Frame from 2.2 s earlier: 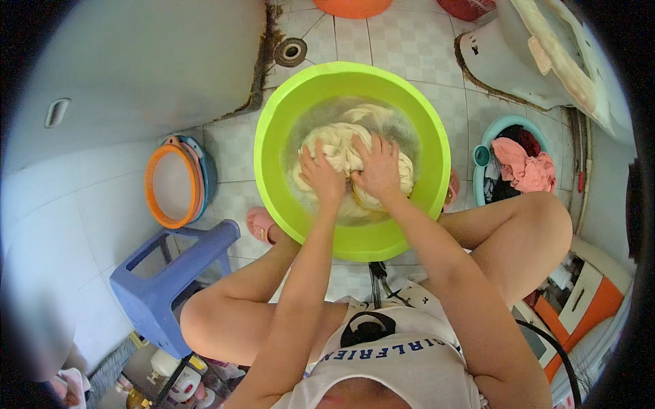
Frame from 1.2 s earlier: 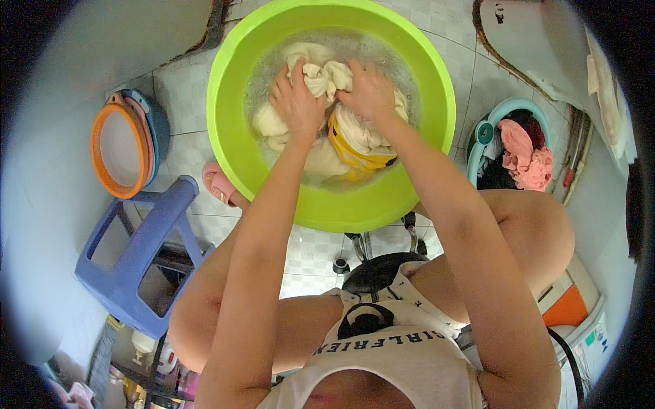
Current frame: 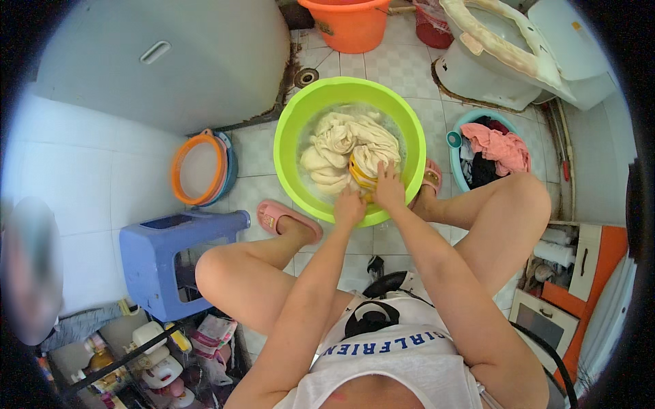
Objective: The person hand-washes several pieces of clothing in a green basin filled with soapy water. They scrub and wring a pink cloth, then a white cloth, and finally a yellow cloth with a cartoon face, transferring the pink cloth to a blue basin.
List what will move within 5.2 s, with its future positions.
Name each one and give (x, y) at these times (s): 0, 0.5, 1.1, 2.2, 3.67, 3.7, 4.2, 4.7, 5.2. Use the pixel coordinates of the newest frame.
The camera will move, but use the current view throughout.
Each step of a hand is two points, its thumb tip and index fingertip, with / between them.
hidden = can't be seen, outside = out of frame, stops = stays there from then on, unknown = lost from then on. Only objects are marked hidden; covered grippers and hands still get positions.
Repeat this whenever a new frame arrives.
cream garment with yellow cartoon print: (350, 153) (353, 154) (353, 154) (353, 172) (351, 174) (350, 174) (351, 176) (356, 181) (355, 181)
green plastic basin: (350, 151) (353, 151) (350, 155) (353, 174) stops
left hand: (364, 201)/(357, 196) (356, 206)/(349, 212) (351, 214)/(348, 213) (350, 201)/(353, 203) (317, 167)/(331, 163) (312, 167)/(326, 163) (308, 182)/(306, 182) (351, 191)/(337, 172) (354, 171)/(344, 161)
right hand: (376, 192)/(382, 161) (366, 196)/(374, 195) (362, 209)/(371, 210) (365, 199)/(371, 186) (390, 134)/(391, 143) (394, 134)/(395, 143) (397, 154)/(409, 156) (352, 184)/(373, 164) (362, 166)/(377, 160)

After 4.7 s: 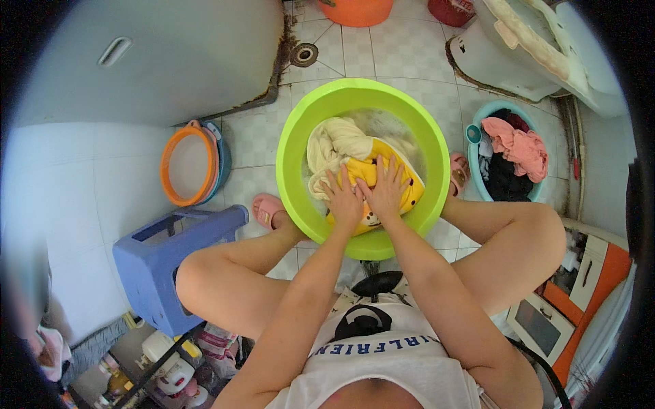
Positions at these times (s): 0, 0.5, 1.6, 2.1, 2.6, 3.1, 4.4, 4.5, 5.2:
cream garment with yellow cartoon print: (363, 172) (361, 165) (362, 199) (356, 176) (359, 166) (358, 172) (370, 181) (372, 180) (372, 173)
left hand: (358, 185)/(343, 164) (361, 162)/(350, 151) (325, 156)/(351, 150) (316, 177)/(302, 168) (355, 173)/(341, 157) (345, 151)/(336, 156) (364, 158)/(354, 157) (355, 155)/(349, 156) (360, 194)/(349, 191)
right hand: (360, 178)/(383, 155) (369, 156)/(386, 148) (375, 206)/(360, 190) (385, 171)/(398, 169) (362, 171)/(381, 150) (365, 143)/(374, 145) (370, 166)/(380, 160) (369, 157)/(376, 155) (385, 168)/(401, 158)

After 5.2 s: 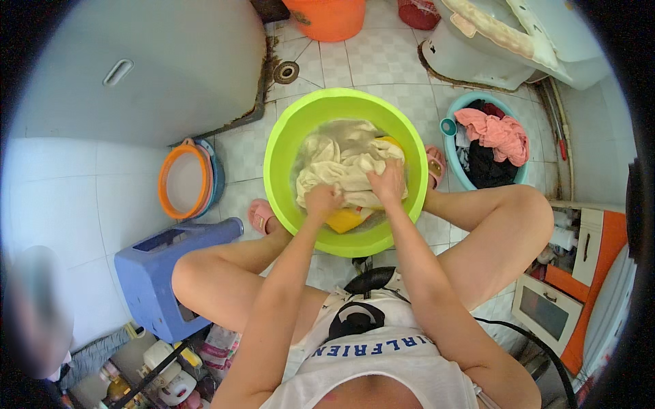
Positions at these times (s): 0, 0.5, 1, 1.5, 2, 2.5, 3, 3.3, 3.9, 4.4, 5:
cream garment with yellow cartoon print: (351, 176) (347, 182) (343, 193) (350, 175) (353, 182) (355, 188) (354, 177) (350, 174) (339, 185) (329, 186) (353, 181)
left hand: (344, 199)/(333, 198) (330, 184)/(317, 164) (323, 170)/(313, 169) (363, 183)/(353, 188) (351, 178)/(329, 159) (337, 166)/(326, 160) (331, 191)/(317, 187) (328, 192)/(328, 189) (292, 179)/(303, 168) (276, 174)/(295, 165) (335, 177)/(323, 159)
right hand: (364, 170)/(379, 160) (346, 188)/(356, 163) (350, 166)/(354, 158) (375, 177)/(382, 173) (352, 167)/(372, 150) (358, 150)/(362, 147) (354, 176)/(361, 162) (356, 190)/(359, 183) (350, 169)/(345, 175) (360, 144)/(348, 144) (342, 179)/(355, 153)

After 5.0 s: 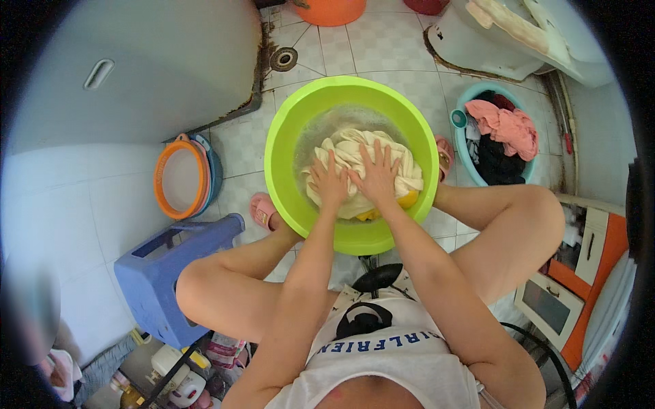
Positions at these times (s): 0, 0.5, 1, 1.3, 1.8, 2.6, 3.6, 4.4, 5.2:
cream garment with yellow cartoon print: (361, 174) (368, 179) (360, 169) (363, 169) (360, 175) (361, 176) (353, 181) (358, 175) (345, 190)
left hand: (342, 169)/(330, 150) (341, 157)/(334, 151) (338, 135)/(334, 144) (355, 165)/(344, 148) (354, 159)/(342, 146) (352, 173)/(340, 161) (338, 162)/(330, 161) (280, 83)/(301, 94) (271, 52)/(310, 59)
right hand: (351, 172)/(364, 145) (356, 149)/(365, 134) (361, 141)/(373, 148) (358, 165)/(379, 149) (360, 159)/(373, 142) (356, 179)/(373, 183) (361, 145)/(367, 149) (376, 109)/(385, 117) (366, 72)/(363, 74)

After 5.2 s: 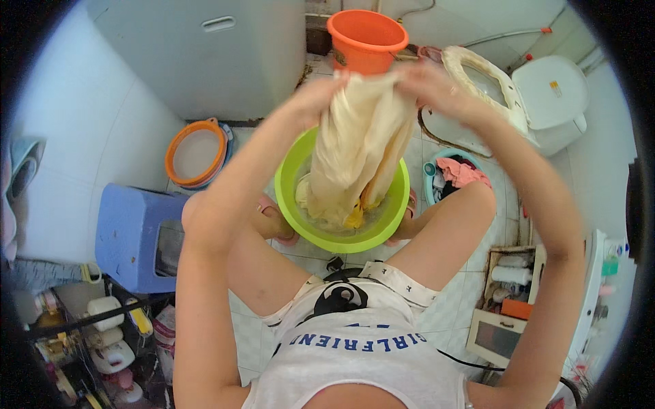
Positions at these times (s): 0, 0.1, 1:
cream garment with yellow cartoon print: (356, 153) (346, 172) (345, 172)
left hand: (342, 73)/(355, 86) (333, 112)/(343, 122) (349, 134)/(353, 135)
right hand: (390, 84)/(385, 90) (375, 122)/(372, 126) (348, 138)/(341, 136)

